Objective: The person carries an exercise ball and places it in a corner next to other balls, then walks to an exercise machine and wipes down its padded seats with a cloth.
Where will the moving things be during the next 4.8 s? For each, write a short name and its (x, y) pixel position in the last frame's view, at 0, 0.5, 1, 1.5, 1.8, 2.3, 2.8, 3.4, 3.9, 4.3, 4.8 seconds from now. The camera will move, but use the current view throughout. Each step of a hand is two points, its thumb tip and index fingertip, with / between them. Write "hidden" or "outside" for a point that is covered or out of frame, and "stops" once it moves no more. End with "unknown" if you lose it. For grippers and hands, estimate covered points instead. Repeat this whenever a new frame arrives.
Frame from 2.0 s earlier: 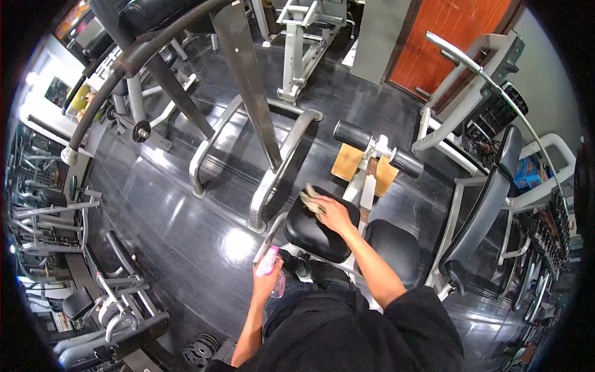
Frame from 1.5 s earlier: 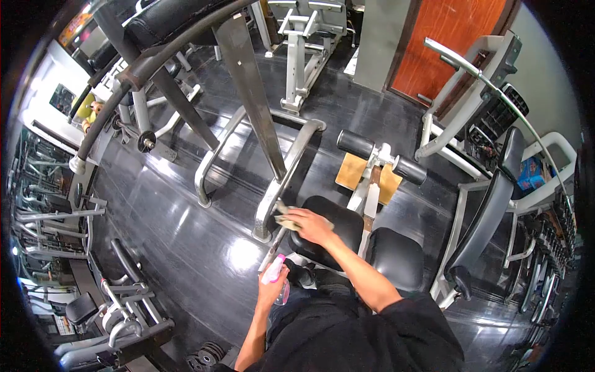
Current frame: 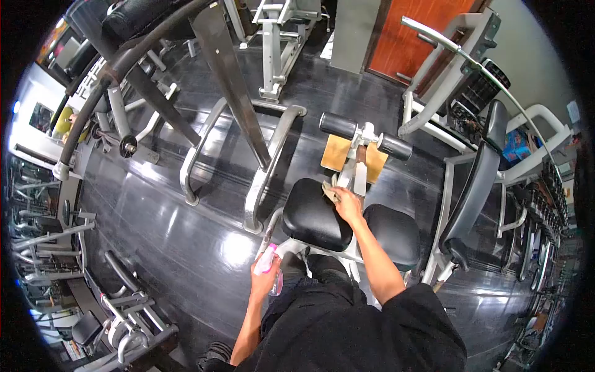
beige cleaning cloth: (330, 191) (348, 193) (329, 203) (305, 217) (324, 220) (323, 220) (322, 221) (324, 222) (324, 221) (319, 206) (315, 217)
clear spray bottle with pink nozzle: (269, 262) (254, 273) (252, 273) (262, 272) (271, 270) (267, 270) (262, 267) (265, 254) (264, 261) (257, 268) (256, 273)
left hand: (278, 260)/(276, 258) (264, 269)/(262, 267) (262, 271)/(260, 269) (272, 271)/(271, 268) (282, 269)/(281, 266) (279, 268)/(278, 265) (274, 267)/(273, 263) (277, 255)/(276, 250) (274, 261)/(273, 256) (269, 267)/(268, 261) (266, 271)/(265, 266)
right hand: (338, 201)/(332, 189) (354, 200)/(350, 189) (342, 215)/(333, 200) (322, 230)/(306, 217) (333, 237)/(324, 220) (331, 234)/(324, 220) (329, 235)/(323, 219) (331, 237)/(324, 220) (330, 237)/(325, 220) (325, 217)/(320, 202) (327, 231)/(315, 217)

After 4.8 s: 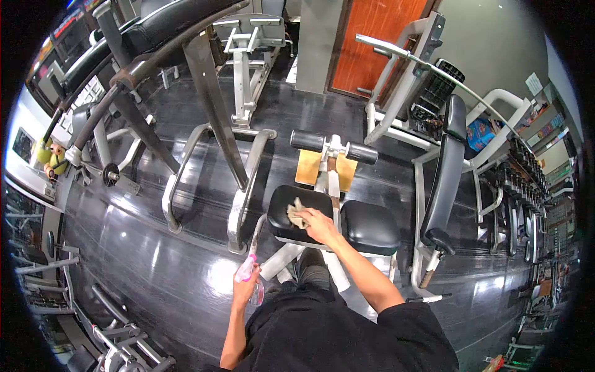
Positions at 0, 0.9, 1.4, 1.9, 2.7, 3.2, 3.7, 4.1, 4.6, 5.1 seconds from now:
beige cleaning cloth: (297, 214) (310, 213) (310, 213) (268, 215) (327, 236) (337, 212) (319, 231) (289, 218) (281, 218) (308, 218)
clear spray bottle with pink nozzle: (249, 272) (257, 267) (255, 268) (246, 276) (249, 268) (247, 273) (250, 269) (247, 275) (244, 281) (240, 282)
left hand: (258, 269)/(257, 265) (267, 265)/(266, 261) (265, 267)/(263, 261) (256, 272)/(254, 268) (259, 265)/(257, 261) (255, 270)/(254, 267) (261, 266)/(259, 261) (255, 271)/(254, 267) (253, 277)/(252, 273) (249, 277)/(248, 273)
right hand: (310, 225)/(297, 214) (316, 226)/(313, 211) (317, 226)/(311, 211) (264, 228)/(256, 226) (345, 238)/(330, 234) (335, 211)/(333, 213) (317, 247)/(316, 229) (299, 230)/(287, 221) (295, 224)/(279, 216) (323, 228)/(309, 218)

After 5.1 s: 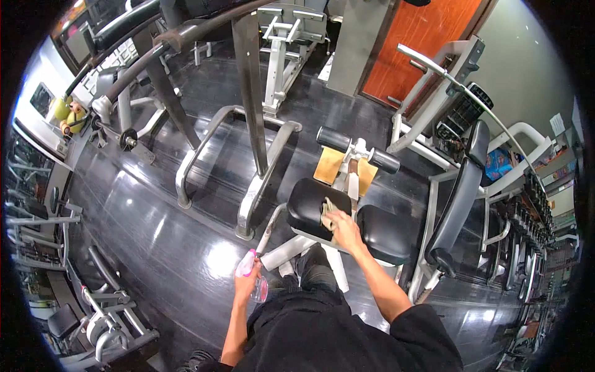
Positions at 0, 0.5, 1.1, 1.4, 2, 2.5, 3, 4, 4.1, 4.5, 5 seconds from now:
beige cleaning cloth: (328, 214) (300, 200) (321, 194) (308, 199) (284, 204) (312, 231) (347, 243) (347, 247) (353, 241) (315, 215) (312, 219)
clear spray bottle with pink nozzle: (249, 267) (254, 263) (253, 260) (255, 259) (260, 261) (258, 262) (263, 259) (282, 252) (281, 252) (266, 258) (256, 262)
left hand: (259, 264)/(258, 260) (264, 260)/(263, 256) (264, 257)/(263, 253) (266, 256)/(264, 252) (271, 258)/(270, 253) (268, 259)/(267, 255) (273, 257)/(272, 253) (293, 253)/(292, 248) (293, 252)/(292, 247) (277, 256)/(276, 250) (267, 260)/(265, 254)
right hand: (341, 226)/(329, 214) (315, 213)/(301, 201) (331, 204)/(318, 197) (323, 210)/(308, 203) (281, 209)/(271, 199) (311, 246)/(304, 241) (363, 251)/(352, 236) (353, 243)/(355, 235) (357, 241)/(361, 233) (321, 232)/(315, 217) (323, 233)/(313, 217)

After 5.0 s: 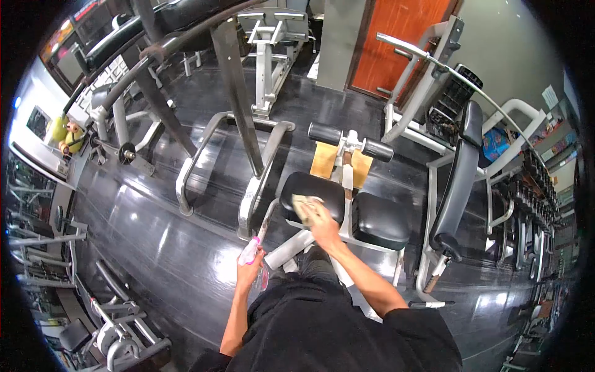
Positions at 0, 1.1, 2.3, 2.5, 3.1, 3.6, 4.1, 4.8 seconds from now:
beige cleaning cloth: (304, 208) (342, 234) (327, 267) (313, 268) (248, 243) (264, 215) (254, 202) (258, 249)
clear spray bottle with pink nozzle: (252, 255) (270, 255) (252, 262) (250, 256) (235, 256) (230, 272) stops
left hand: (263, 252)/(260, 246) (280, 254)/(278, 255) (259, 259)/(255, 259) (258, 254)/(254, 251) (243, 252)/(242, 253) (235, 266)/(234, 266) (239, 259)/(237, 258) (237, 264)/(236, 263)
right hand: (315, 222)/(305, 206) (355, 249)/(341, 240) (330, 271)/(327, 257) (320, 276)/(315, 259) (267, 256)/(251, 250) (270, 234)/(262, 217) (265, 214)/(255, 204) (263, 250)/(250, 240)

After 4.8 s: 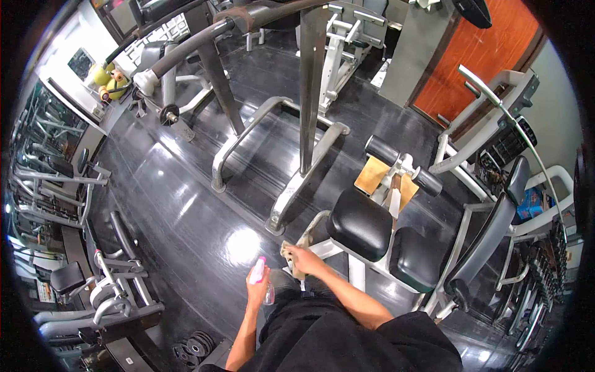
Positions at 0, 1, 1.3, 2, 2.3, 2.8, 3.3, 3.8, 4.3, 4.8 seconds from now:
beige cleaning cloth: (293, 258) (303, 216) (307, 244) (314, 213) (313, 230) (302, 235) (303, 215) (283, 248) (279, 250) (320, 254)
clear spray bottle with pink nozzle: (260, 273) (257, 279) (257, 279) (254, 284) (258, 284) (269, 272) (249, 295) (247, 286) stops
left hand: (269, 269)/(267, 267) (266, 274)/(263, 271) (266, 273)/(264, 270) (263, 279)/(261, 275) (267, 280)/(265, 276) (279, 268)/(277, 264) (258, 289)/(255, 285) (255, 279)/(252, 274) (258, 278)/(257, 275) (255, 277)/(252, 271)
right hand: (297, 260)/(286, 247) (303, 233)/(295, 221) (300, 257)/(290, 247) (311, 225)/(322, 206) (309, 232)/(318, 228) (305, 229)/(305, 216) (305, 218)/(306, 215) (287, 249)/(285, 246) (289, 253)/(280, 246) (325, 244)/(322, 243)

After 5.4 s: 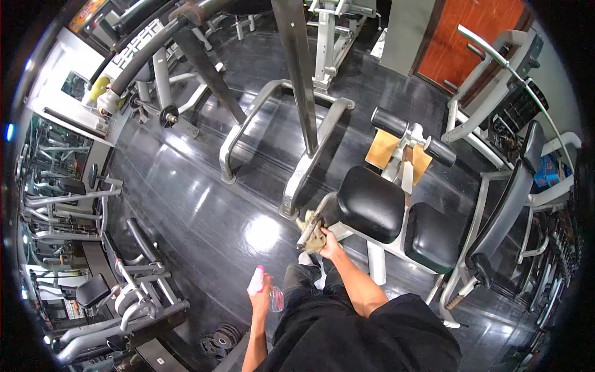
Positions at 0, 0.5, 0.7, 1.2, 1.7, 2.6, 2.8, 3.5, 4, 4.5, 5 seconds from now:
beige cleaning cloth: (312, 232) (313, 221) (306, 257) (327, 224) (361, 244) (417, 273) (424, 277) (435, 278) (435, 280) (427, 280) (438, 261)
clear spray bottle with pink nozzle: (260, 284) (266, 282) (269, 283) (269, 315) (285, 339) (327, 325) (334, 320) (368, 303) (371, 280) (376, 262) (380, 253)
left hand: (267, 276)/(265, 272) (274, 276)/(272, 272) (277, 277)/(276, 274) (275, 310)/(274, 306) (289, 334)/(287, 330) (335, 320)/(333, 313) (343, 315)/(340, 308) (382, 301)/(379, 292) (381, 282)/(376, 279) (382, 267)/(378, 263) (388, 256)/(382, 251)
right hand: (321, 226)/(313, 225) (320, 218)/(314, 217) (302, 248)/(297, 251) (332, 237)/(324, 226) (371, 253)/(364, 241) (425, 283)/(421, 275) (433, 287)/(429, 278) (444, 276)/(436, 271) (443, 277)/(434, 272) (438, 277)/(428, 272) (452, 257)/(443, 252)

